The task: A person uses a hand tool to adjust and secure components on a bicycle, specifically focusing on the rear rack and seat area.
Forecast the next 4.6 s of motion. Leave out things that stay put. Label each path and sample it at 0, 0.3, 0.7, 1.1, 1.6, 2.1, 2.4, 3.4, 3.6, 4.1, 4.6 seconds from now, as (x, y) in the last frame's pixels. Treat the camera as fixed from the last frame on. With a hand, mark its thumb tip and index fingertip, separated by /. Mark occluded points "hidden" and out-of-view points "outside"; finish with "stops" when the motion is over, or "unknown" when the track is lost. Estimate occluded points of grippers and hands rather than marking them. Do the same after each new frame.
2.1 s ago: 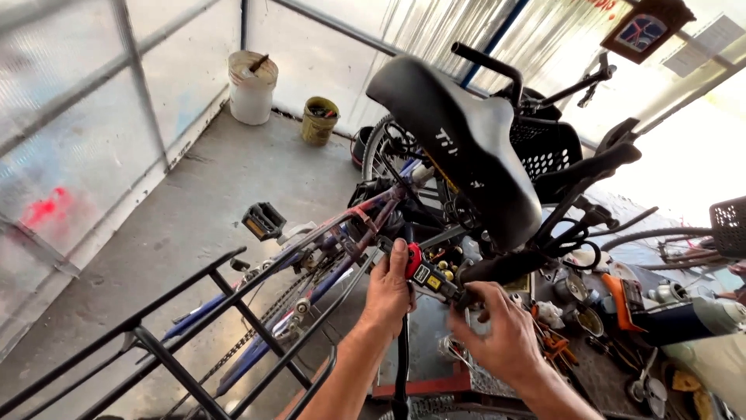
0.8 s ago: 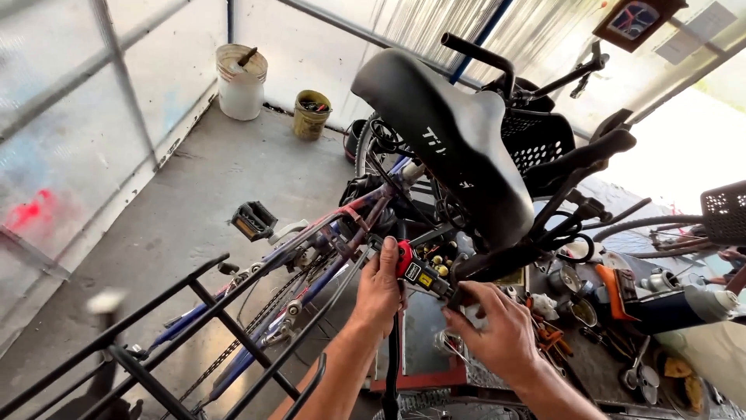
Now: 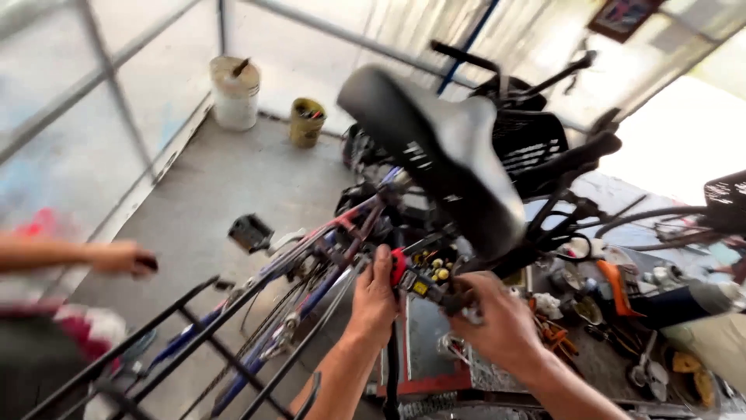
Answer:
left hand: (385, 253)/(400, 277) (386, 250)/(399, 276) (386, 250)/(398, 273) (386, 249)/(398, 272) (386, 249)/(399, 270) (383, 251)/(398, 271) (382, 284)/(382, 278) (443, 336)/(467, 352) (443, 335)/(469, 353) (385, 336)/(394, 360) (382, 289)/(395, 328)
right hand: (454, 319)/(454, 294) (456, 287)/(451, 324) (456, 297)/(459, 305) (449, 313)/(458, 292) (449, 305)/(456, 318) (517, 223)/(534, 163) (516, 213)/(543, 183) (520, 321)/(520, 328) (517, 320)/(513, 328) (529, 196)/(507, 169) (470, 290)/(481, 246)

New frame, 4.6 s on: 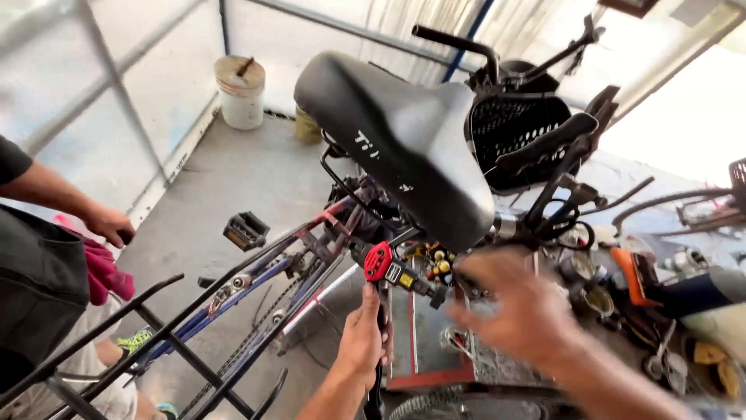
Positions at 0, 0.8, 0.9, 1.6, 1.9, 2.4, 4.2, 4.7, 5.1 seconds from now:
left hand: (369, 286)/(382, 326) (370, 288)/(381, 328) (372, 289)/(382, 330) (370, 287)/(381, 330) (365, 287)/(380, 329) (375, 296)/(400, 309) unknown
right hand: (455, 287)/(466, 241) (429, 309)/(445, 291) (433, 301)/(442, 312) (430, 302)/(446, 287) (497, 213)/(518, 158) (536, 273)/(528, 283) (509, 181)/(496, 163) (518, 208)/(504, 187) (433, 312)/(451, 283)

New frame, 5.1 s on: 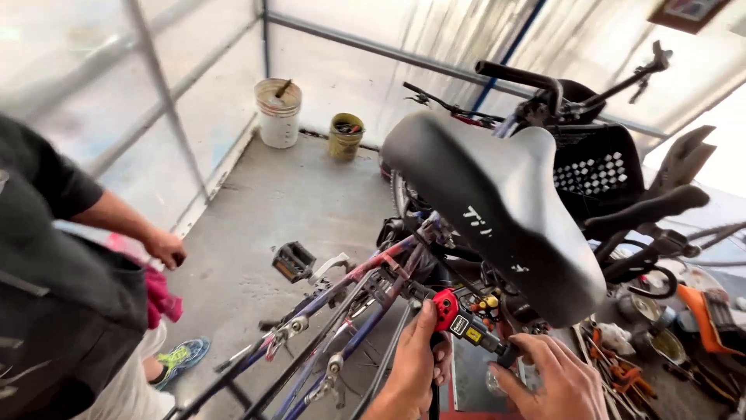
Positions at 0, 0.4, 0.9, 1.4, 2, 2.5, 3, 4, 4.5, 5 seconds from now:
long-handled black rivet tool with red head: (445, 312) (449, 314) (448, 316) (448, 312) (440, 307) (436, 296) (432, 294) (436, 305) (446, 306) (442, 303)
left hand: (430, 302)/(447, 330) (433, 302)/(449, 326) (433, 303)/(455, 328) (428, 304)/(453, 326) (440, 375)/(450, 372) (492, 389)/(524, 417) (513, 371)/(546, 403) (435, 365)/(440, 400) (440, 353)/(445, 396) (434, 354)/(446, 400)
right hand: (495, 369)/(515, 337) (518, 343)/(519, 363) (527, 346)/(516, 351) (519, 344)/(537, 325) (588, 252)/(612, 223) (617, 349)/(617, 349) (583, 377)/(591, 382) (587, 253)/(581, 213) (506, 333)/(499, 352) (597, 260)/(607, 215)

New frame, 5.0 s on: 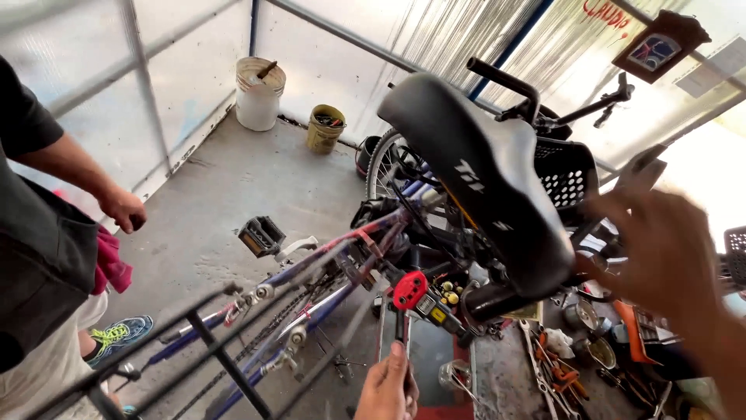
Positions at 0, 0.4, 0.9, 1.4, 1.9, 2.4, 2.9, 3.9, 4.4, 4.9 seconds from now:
left hand: (398, 341)/(405, 386) (432, 340)/(439, 342) (430, 340)/(448, 315) (439, 332)/(451, 307) (429, 334)/(436, 347) (404, 304)/(425, 327) (404, 314)/(427, 336) (412, 313)/(424, 337) (411, 316)/(428, 340) (411, 319)/(424, 337)
right hand: (561, 257)/(572, 218) (545, 348)/(543, 341) (530, 355)/(536, 371) (528, 344)/(525, 359) (552, 327)/(537, 306) (528, 299)/(542, 282) (455, 351)/(458, 332) (476, 328)/(460, 341) (469, 335)/(459, 348) (462, 349)/(465, 342)

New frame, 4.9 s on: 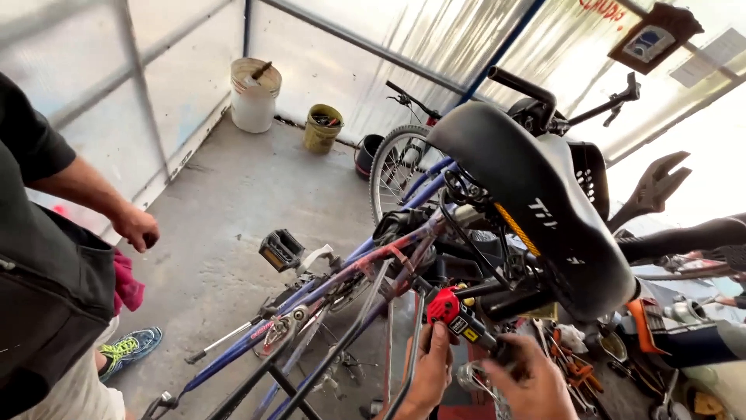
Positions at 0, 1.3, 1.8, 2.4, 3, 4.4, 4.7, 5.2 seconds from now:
left hand: (441, 328)/(454, 344) (448, 333)/(448, 352) (442, 332)/(441, 355) (436, 330)/(441, 356) (437, 329)/(439, 357) (446, 335)/(438, 368) (444, 334)/(439, 367) (444, 333)/(443, 363)
right hand: (494, 356)/(495, 348) (489, 364)/(492, 347) (496, 356)/(489, 358) (486, 371)/(494, 336) (495, 358)/(483, 355) (490, 368)/(496, 336) (489, 375)/(496, 342) (497, 366)/(491, 342)

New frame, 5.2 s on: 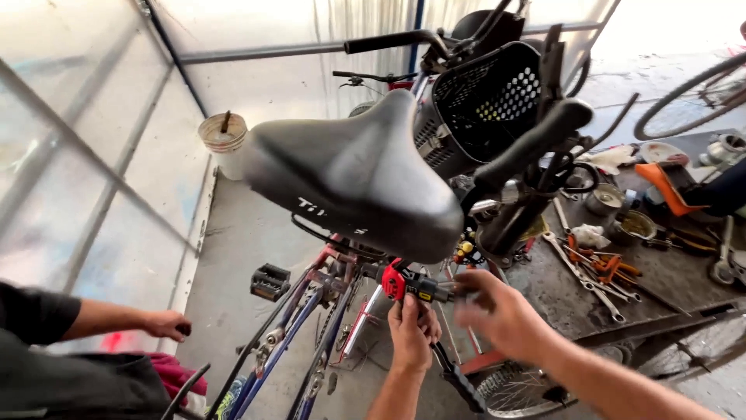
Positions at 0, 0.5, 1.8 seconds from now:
long-handled black rivet tool with red head: (395, 281) (396, 282) (433, 307)
left hand: (410, 298)/(424, 323) (412, 297)/(424, 328) (447, 322)/(454, 335)
right hand: (455, 311)/(449, 289) (459, 296)/(457, 303) (496, 346)/(486, 304)

